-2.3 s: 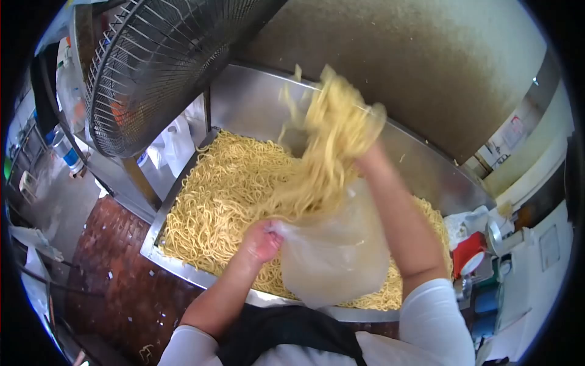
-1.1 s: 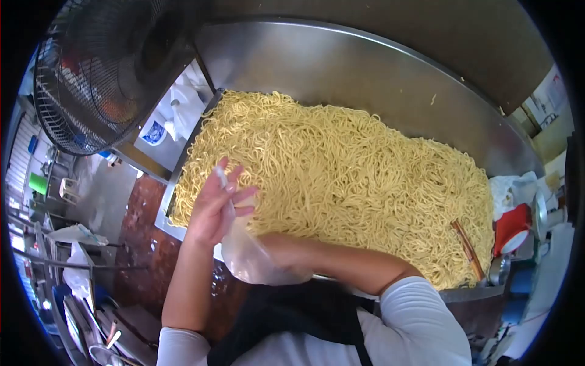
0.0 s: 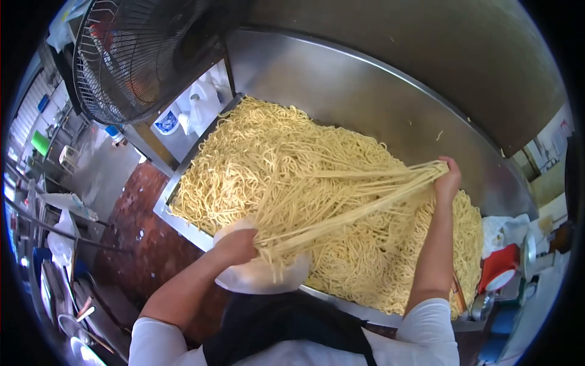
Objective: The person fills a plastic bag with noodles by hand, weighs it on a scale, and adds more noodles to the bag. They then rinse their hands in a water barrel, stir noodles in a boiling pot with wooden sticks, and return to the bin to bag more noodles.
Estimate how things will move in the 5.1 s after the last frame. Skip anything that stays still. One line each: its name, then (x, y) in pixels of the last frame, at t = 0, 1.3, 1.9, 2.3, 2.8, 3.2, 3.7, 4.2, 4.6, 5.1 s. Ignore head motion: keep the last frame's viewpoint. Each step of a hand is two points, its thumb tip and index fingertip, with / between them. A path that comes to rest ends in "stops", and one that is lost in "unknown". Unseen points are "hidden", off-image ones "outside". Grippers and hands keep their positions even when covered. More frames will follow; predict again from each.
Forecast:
clear plastic bag: (261, 271) (247, 262) (209, 244) (235, 223) (245, 253) (248, 253) (247, 259) (245, 259) (242, 257) (248, 260)
bunch of yellow noodles: (352, 210) (297, 90) (292, 157) (290, 193) (288, 225) (322, 197) (272, 230) (265, 235) (266, 241) hidden
small clump of noodle strands: hidden hidden hidden hidden hidden hidden hidden (263, 157) (269, 92) (468, 102)
left hand: (256, 247)/(257, 238) (257, 259)/(256, 248) (217, 167)/(252, 146) (279, 238)/(275, 218) (279, 247)/(296, 231) (264, 249)/(281, 235) (246, 255)/(242, 248) (252, 257)/(244, 251) (251, 257)/(246, 248) (254, 258)/(251, 244)
right hand: (436, 164)/(439, 157) (301, 14)/outside (183, 209)/(182, 204) (230, 272)/(222, 267) (282, 204)/(281, 191) (392, 131)/(386, 124) (356, 158)/(355, 149) (263, 157)/(265, 156) (273, 85)/(268, 88) (468, 87)/(450, 72)

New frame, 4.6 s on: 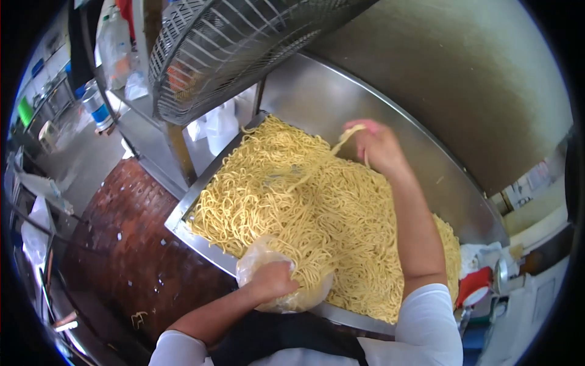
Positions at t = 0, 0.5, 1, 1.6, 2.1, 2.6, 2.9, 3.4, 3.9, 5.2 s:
clear plastic bag: (283, 282) (286, 284) (271, 273) (264, 259) (288, 283) (319, 299) (307, 285) (286, 283) (305, 289) (283, 283)
bunch of yellow noodles: (309, 265) hidden hidden hidden hidden (324, 267) (326, 238) (323, 235) (318, 273) (283, 262)
small clump of noodle strands: (349, 135) (487, 178) (456, 336) outside hidden hidden hidden hidden hidden hidden
left hand: (296, 281)/(285, 273) (295, 282)/(286, 268) (282, 252)/(276, 243) (284, 247)/(271, 237) (295, 251)/(288, 247) (317, 271)/(316, 249) (297, 286)/(301, 283) (263, 282)/(250, 277) (327, 279)/(331, 261) (261, 277)/(247, 270)
right hand: (356, 131)/(347, 131) (490, 170)/(482, 158) (456, 336)/(455, 331) outside outside (339, 269)/(341, 243) (358, 183)/(352, 180) (381, 177)/(381, 175) (329, 272)/(326, 265) (295, 208)/(284, 202)

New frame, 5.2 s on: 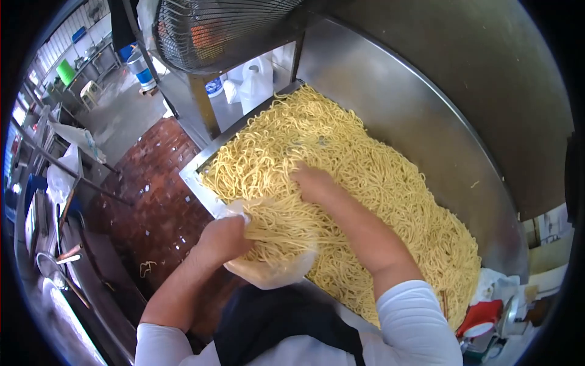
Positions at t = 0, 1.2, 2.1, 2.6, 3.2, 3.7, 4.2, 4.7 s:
clear plastic bag: (272, 252) (286, 248) (265, 243) (252, 229) (261, 236) (271, 241) (259, 241) (251, 235)
bunch of yellow noodles: (279, 229) (282, 189) (257, 225) (236, 211) (280, 197) (265, 179) (256, 196) (245, 206)
left hand: (250, 239)/(239, 228) (295, 197)/(292, 171) (246, 203)/(248, 195) (177, 191)/(208, 169) (279, 236)/(298, 188) (278, 208)/(284, 180) (264, 222)/(268, 185) (229, 200)/(241, 173)
right hand: (308, 177)/(297, 169) (309, 228)/(308, 210) (282, 240)/(275, 219) (253, 223)/(250, 207) (276, 204)/(279, 189) (314, 200)/(317, 197) (397, 161)/(392, 159) (281, 201)/(284, 183)

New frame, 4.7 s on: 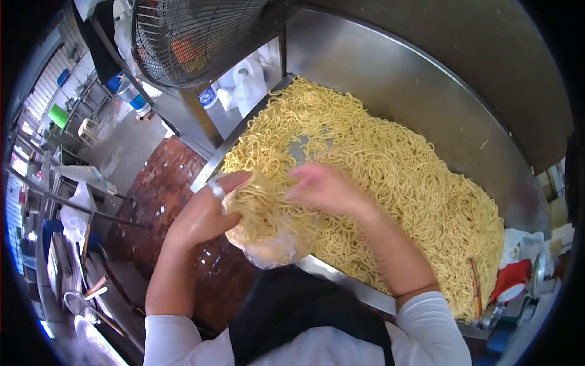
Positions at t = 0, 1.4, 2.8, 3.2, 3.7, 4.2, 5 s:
clear plastic bag: (270, 233) (270, 228) (282, 207) (259, 217) (308, 239) (507, 285) (551, 269)
bunch of yellow noodles: (258, 206) (284, 215) hidden hidden hidden hidden hidden
left hand: (241, 203)/(248, 175) (261, 222)/(261, 216) (178, 187)/(209, 177) (320, 274)/(327, 237) (344, 231)/(367, 211) unknown
right hand: (293, 195)/(293, 177) (317, 222)/(325, 216) (303, 202)/(309, 183) (288, 235)/(308, 230) (444, 298)/(442, 296) (484, 323)/(480, 308) unknown

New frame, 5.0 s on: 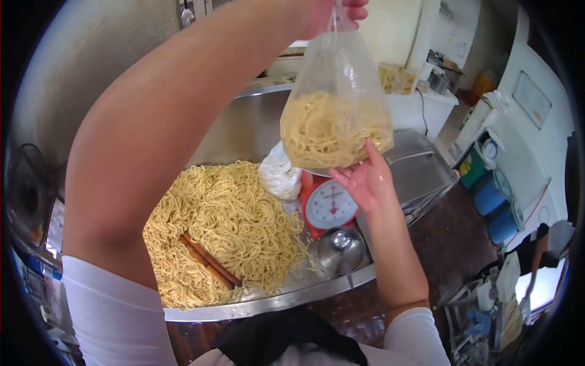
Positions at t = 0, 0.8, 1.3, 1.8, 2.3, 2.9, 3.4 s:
clear plastic bag: (335, 110) hidden hidden (333, 130) stops
small handful of yellow noodles: hidden hidden hidden hidden hidden (265, 229) (188, 128)

